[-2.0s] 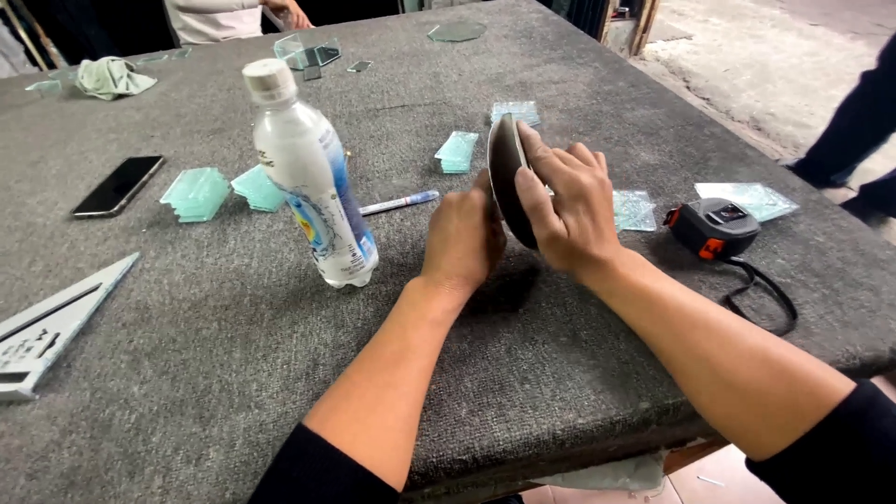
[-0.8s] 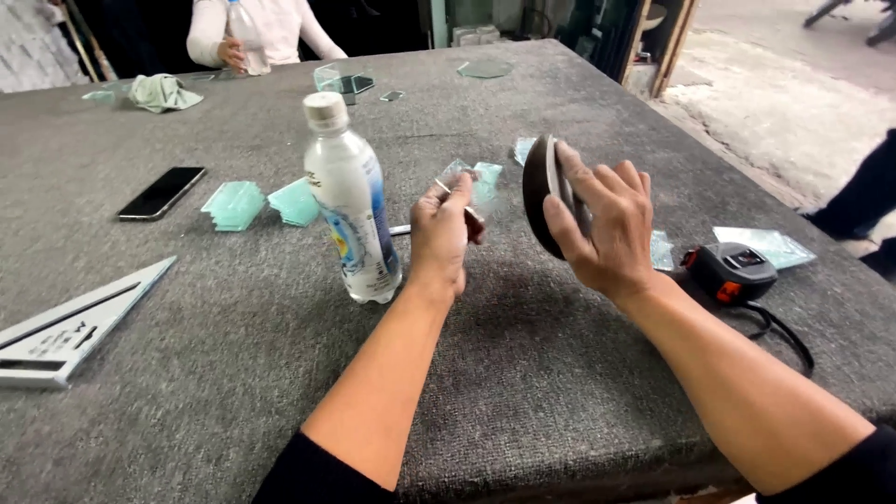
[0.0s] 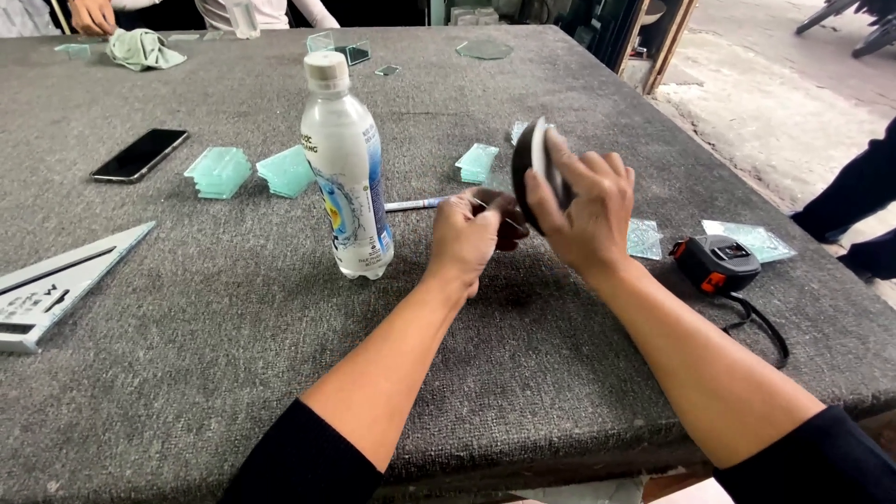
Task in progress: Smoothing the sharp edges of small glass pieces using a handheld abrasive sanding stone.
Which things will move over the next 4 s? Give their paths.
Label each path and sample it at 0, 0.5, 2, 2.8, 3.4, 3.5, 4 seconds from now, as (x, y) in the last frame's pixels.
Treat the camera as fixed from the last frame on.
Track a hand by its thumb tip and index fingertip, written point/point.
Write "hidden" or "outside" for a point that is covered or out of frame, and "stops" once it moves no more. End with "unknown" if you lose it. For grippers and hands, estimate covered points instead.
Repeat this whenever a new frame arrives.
round dark sanding disc: (533, 174) (537, 191) (589, 161) (569, 173) (553, 179) stops
small clear glass piece: (489, 207) (487, 194) (521, 202) (514, 184) (523, 207) (521, 209) (517, 212)
left hand: (511, 194)/(516, 202) (505, 188)/(505, 191) (521, 201)/(505, 176) (517, 199)/(521, 198) (529, 236)/(525, 196) (533, 238)/(529, 201) (530, 237)/(530, 218)
right hand: (533, 177)/(548, 138) (540, 184)/(550, 146) (597, 141)/(611, 106) (583, 162)/(588, 121) (560, 163)/(568, 135) stops

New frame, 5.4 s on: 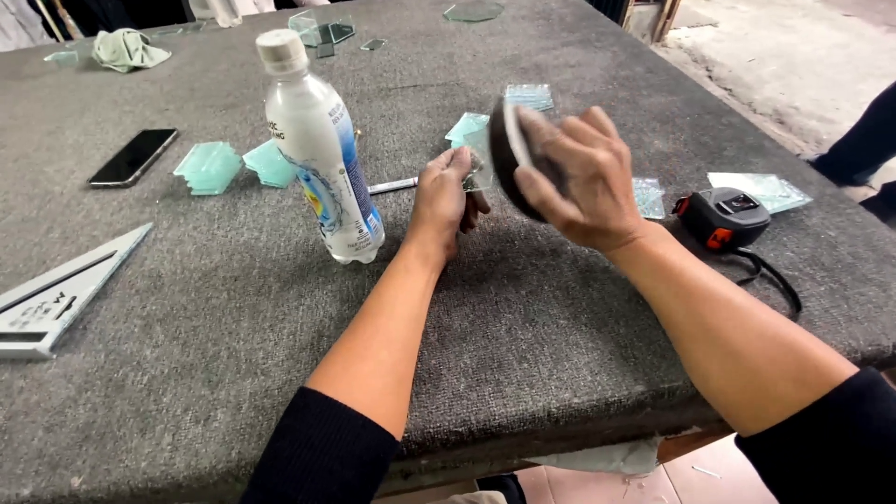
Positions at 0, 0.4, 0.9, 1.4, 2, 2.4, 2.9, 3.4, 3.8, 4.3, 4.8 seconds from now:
round dark sanding disc: (514, 158) (550, 135) (585, 105) (750, 48) (635, 73) (628, 84) (561, 119) (565, 119) (559, 132) (545, 132) (524, 141)
small clear glass piece: (477, 165) (486, 161) (514, 168) (562, 168) (538, 159) stops
small clear glass piece: (468, 127) (468, 127) (468, 127) (468, 127) (459, 126) (463, 123) (497, 137) (525, 155) (523, 169) (510, 162) (500, 165)
left hand: (465, 147)/(484, 163) (474, 149)/(490, 165) (507, 161)/(505, 159) (557, 151)/(562, 161) (466, 131)/(442, 130) (453, 135)/(447, 110) (494, 145)/(492, 141) (528, 158)/(526, 150) (535, 176)/(531, 168) (522, 165)/(530, 168) (525, 165)/(527, 169)
right hand: (526, 171)/(518, 112) (560, 131)/(567, 84) (598, 97)/(612, 49) (786, 44)/outside (647, 78)/(676, 19) (641, 86)/(665, 30) (568, 119)/(581, 66) (578, 109)/(592, 67) (563, 119)/(566, 85) (546, 123)/(558, 89) (531, 139)/(538, 100)

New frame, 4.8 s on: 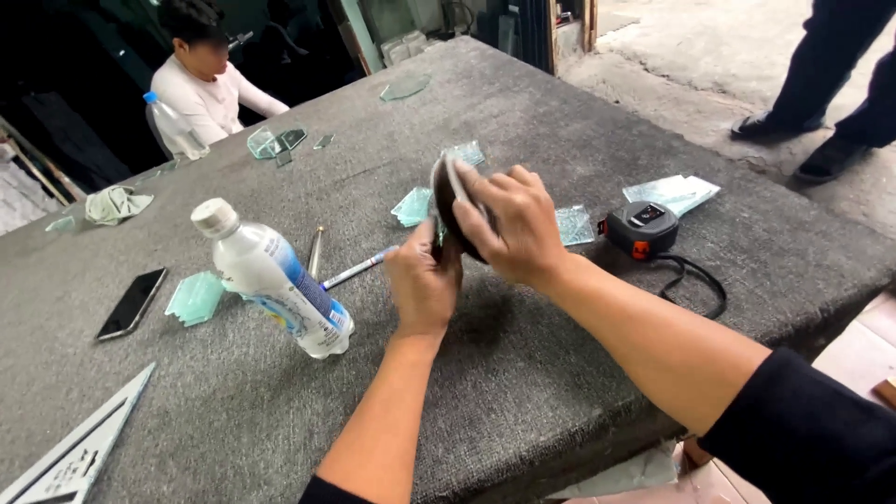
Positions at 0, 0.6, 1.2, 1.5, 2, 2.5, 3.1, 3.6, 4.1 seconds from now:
round dark sanding disc: (454, 206) (469, 200) (473, 197) (471, 198) (455, 215) (429, 259) (441, 229) (412, 298) (415, 257)
small clear glass piece: (438, 232) (439, 224) (441, 219) (440, 225) (408, 247) (421, 278) (433, 271) hidden hidden
left hand: (460, 225)/(463, 228) (448, 223)/(450, 215) (442, 224)/(447, 219) (450, 224)/(450, 224) (396, 222)/(408, 220) (406, 231)/(418, 226) (420, 234)/(429, 236) (425, 236)/(430, 241) (417, 249)/(432, 248)
right hand: (457, 204)/(457, 168) (469, 188)/(469, 166) (468, 180)/(474, 157) (466, 180)/(471, 155) (457, 206)/(443, 176) (435, 267)/(411, 227) (439, 221)/(433, 193) (426, 317)/(404, 273) (430, 274)/(409, 227)

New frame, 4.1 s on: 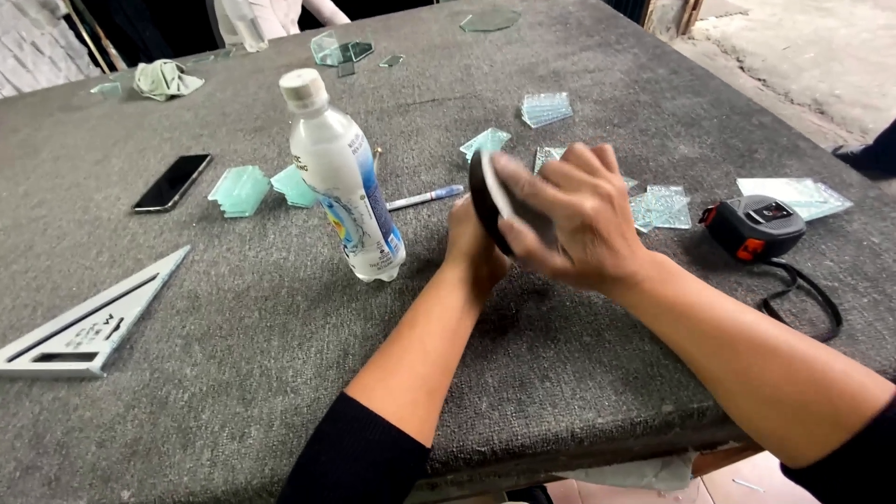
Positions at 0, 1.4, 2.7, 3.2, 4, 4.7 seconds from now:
round dark sanding disc: (493, 204) (564, 160) (562, 150) (559, 145) (570, 160) (562, 160)
small clear glass piece: hidden (495, 202) (522, 185) (528, 185) (548, 177) (538, 180)
left hand: (480, 199)/(497, 202) (507, 173)/(496, 178) (550, 186)/(540, 178) (543, 190)/(549, 166) (568, 203)/(557, 181) (557, 206)/(552, 186)
right hand: (507, 226)/(493, 170) (573, 152)/(564, 109) (562, 146)/(571, 104) (550, 122)/(560, 85) (585, 123)/(585, 99) (567, 134)/(576, 100)

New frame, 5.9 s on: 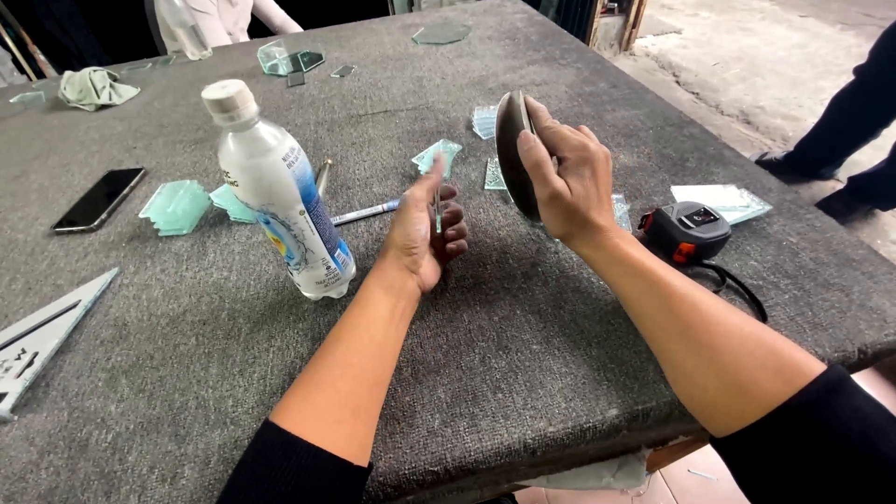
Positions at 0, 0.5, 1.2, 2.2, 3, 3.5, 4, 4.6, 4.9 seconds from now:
round dark sanding disc: (517, 154) (494, 172) (502, 171) (538, 147) (480, 199) (471, 221) (485, 191) (487, 197) (477, 194)
small clear glass piece: (437, 210) (464, 197) (482, 210) (463, 171) (451, 220) (443, 219) (462, 226) stops
left hand: (436, 153)/(451, 192) (494, 207)/(493, 217) (493, 223)/(484, 202) (487, 186)/(482, 177) (442, 169)/(470, 193) (433, 176)/(454, 195) (445, 175)/(465, 191) (454, 178)/(468, 190) (463, 194)/(472, 200)
right hand: (523, 139)/(526, 97) (496, 164)/(497, 121) (508, 142)/(505, 124) (554, 115)/(556, 88) (476, 202)/(478, 167) (466, 215)/(467, 188) (472, 177)/(483, 152) (475, 182)/(484, 154) (464, 188)/(472, 153)

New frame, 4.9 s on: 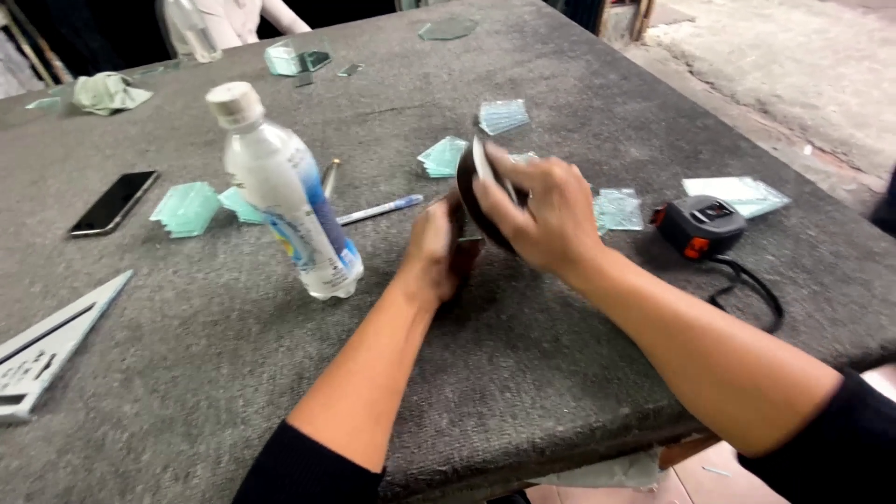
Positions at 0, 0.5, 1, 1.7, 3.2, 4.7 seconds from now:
round dark sanding disc: (484, 190) (456, 224) (482, 174) (466, 194) (530, 154) (551, 140)
small clear glass piece: (466, 224) (464, 225) (461, 226) (464, 241) (490, 206) (473, 204)
left hand: (470, 191)/(479, 196) (461, 170)/(473, 183) (474, 187)/(453, 229) (455, 190)/(479, 221) (519, 209)/(498, 203) (457, 176)/(466, 181)
right hand: (471, 185)/(479, 149) (461, 240)/(443, 182) (482, 183)/(481, 135) (476, 205)/(467, 160) (530, 130)/(532, 101) (558, 110)/(555, 83)

